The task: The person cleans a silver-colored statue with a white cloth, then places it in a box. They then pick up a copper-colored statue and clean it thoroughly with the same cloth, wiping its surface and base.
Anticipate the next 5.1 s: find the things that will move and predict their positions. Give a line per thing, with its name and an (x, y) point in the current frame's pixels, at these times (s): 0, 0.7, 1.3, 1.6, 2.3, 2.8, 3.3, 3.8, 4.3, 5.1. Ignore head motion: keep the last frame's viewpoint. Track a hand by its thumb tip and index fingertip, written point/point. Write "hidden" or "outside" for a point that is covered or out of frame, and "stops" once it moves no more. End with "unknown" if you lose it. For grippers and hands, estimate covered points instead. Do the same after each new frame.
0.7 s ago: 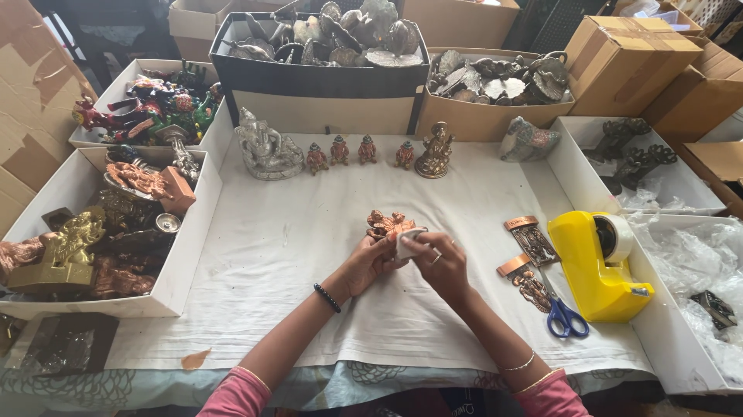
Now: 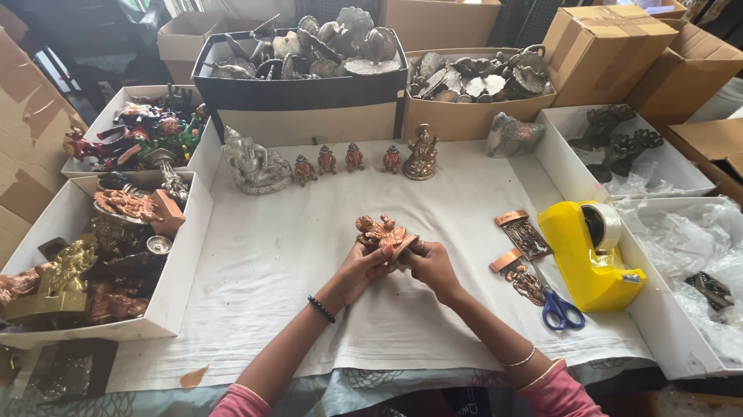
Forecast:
small white cloth: (403, 265) hidden hidden (407, 263) (401, 267) (394, 262) (402, 250) (406, 242) (411, 238) (392, 254)
left hand: (386, 246)/(393, 239) (385, 246)/(388, 226) (387, 249)/(388, 231) (386, 251)/(388, 229) (374, 234)/(385, 229) (377, 239)/(389, 235) (382, 250)/(383, 232) (383, 248)/(392, 238) (383, 248)/(393, 237) (377, 244)/(382, 230)
right hand: (399, 253)/(397, 257) (400, 257)/(398, 252) (404, 255)/(403, 249) (406, 252)/(398, 250) (400, 254)/(394, 251) (400, 260)/(402, 251) (410, 243)/(403, 243) (409, 247)/(410, 236) (411, 245)/(414, 232) (395, 262)/(396, 251)

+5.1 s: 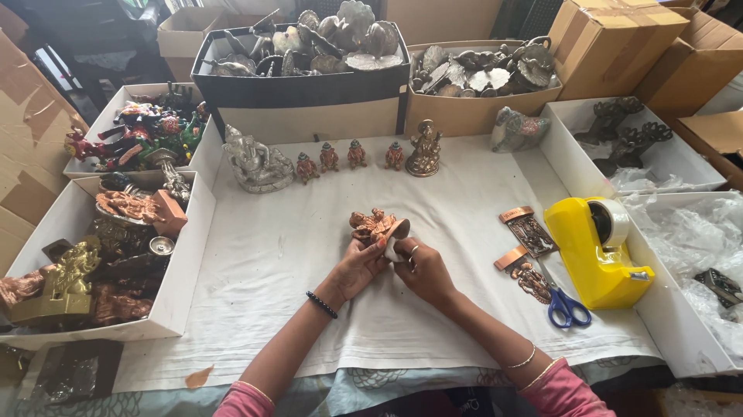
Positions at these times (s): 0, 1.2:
small white cloth: (394, 250) (395, 222)
right hand: (397, 258)/(398, 247) (414, 240)/(414, 223)

